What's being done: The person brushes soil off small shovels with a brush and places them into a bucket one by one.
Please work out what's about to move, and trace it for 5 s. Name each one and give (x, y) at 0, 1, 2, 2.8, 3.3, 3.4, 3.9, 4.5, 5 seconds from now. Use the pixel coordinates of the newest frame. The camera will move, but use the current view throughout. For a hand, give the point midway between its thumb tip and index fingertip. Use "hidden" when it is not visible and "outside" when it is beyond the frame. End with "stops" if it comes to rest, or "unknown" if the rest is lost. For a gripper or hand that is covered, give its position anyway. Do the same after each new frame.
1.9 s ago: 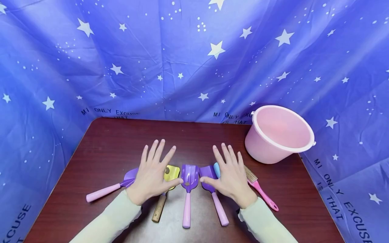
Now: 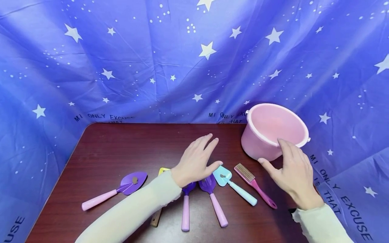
left hand: (224, 151) (250, 151) (261, 145) (261, 142) (265, 137) (265, 136) (266, 135) (263, 135) (260, 135)
right hand: (276, 150) (300, 136) (319, 124) (314, 129) (312, 131) (312, 131) (312, 132) (308, 134) (305, 133)

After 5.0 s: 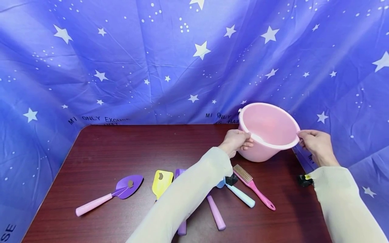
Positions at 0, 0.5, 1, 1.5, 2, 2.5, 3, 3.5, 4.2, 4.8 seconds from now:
pink plastic bucket: (267, 132) (263, 132) (258, 131) (255, 131) (252, 131) (250, 131) (248, 131) (245, 131) (241, 131) (237, 131)
left hand: (257, 136) (253, 136) (247, 135) (243, 136) (241, 136) (238, 136) (236, 136) (233, 136) (229, 136) (225, 137)
right hand: (303, 133) (300, 132) (294, 132) (290, 131) (287, 131) (285, 131) (282, 131) (280, 130) (276, 130) (272, 130)

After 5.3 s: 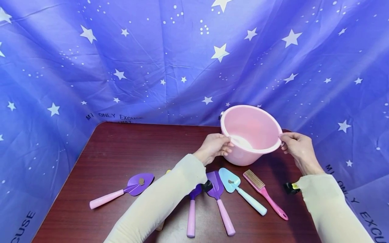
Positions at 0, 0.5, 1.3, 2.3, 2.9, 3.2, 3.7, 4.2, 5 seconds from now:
pink plastic bucket: (250, 135) (247, 135) (242, 135) (237, 134) (234, 134) (233, 135) (231, 135) (227, 135) (222, 136)
left hand: (236, 140) (233, 141) (227, 140) (221, 140) (218, 140) (217, 140) (215, 141) (212, 141) (205, 142)
right hand: (286, 136) (283, 136) (278, 136) (272, 135) (268, 135) (267, 135) (265, 135) (262, 136) (256, 136)

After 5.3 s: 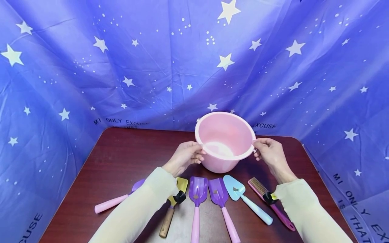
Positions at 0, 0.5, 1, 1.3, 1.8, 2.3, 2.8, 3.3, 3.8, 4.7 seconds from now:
pink plastic bucket: (224, 142) (220, 142) (216, 143) (214, 143) (210, 144) (207, 145) stops
left hand: (208, 148) (203, 148) (198, 148) (196, 149) (191, 149) (188, 150) (187, 150) (187, 150) (183, 150) (167, 166)
right hand: (259, 143) (254, 143) (250, 143) (247, 144) (243, 145) (241, 145) (240, 145) (241, 144) (246, 144) (253, 157)

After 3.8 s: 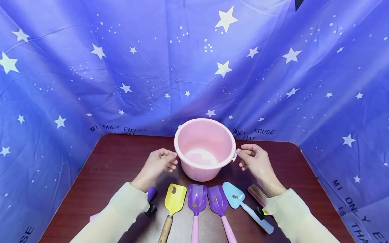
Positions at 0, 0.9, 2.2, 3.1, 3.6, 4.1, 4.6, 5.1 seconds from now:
pink scrub brush: (260, 197) (260, 197) (260, 197) (260, 197) (260, 197) (260, 197) (260, 197) (271, 205)
left hand: (181, 157) (165, 173) (148, 185) (136, 190) (131, 194) (128, 199) (126, 205) (124, 213)
right hand: (244, 149) (252, 163) (264, 175) (274, 185) (277, 191) (282, 199) (281, 203) (280, 207)

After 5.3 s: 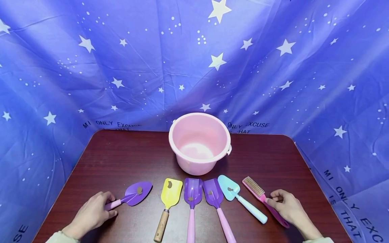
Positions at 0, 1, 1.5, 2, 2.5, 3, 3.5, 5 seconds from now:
pink scrub brush: (264, 200) (264, 200) (265, 200) (265, 200) (265, 199) (266, 196) (265, 193) (264, 188)
right hand: (274, 199) (273, 202) (273, 203) (273, 207) (273, 205) (274, 202) (274, 200) (270, 192)

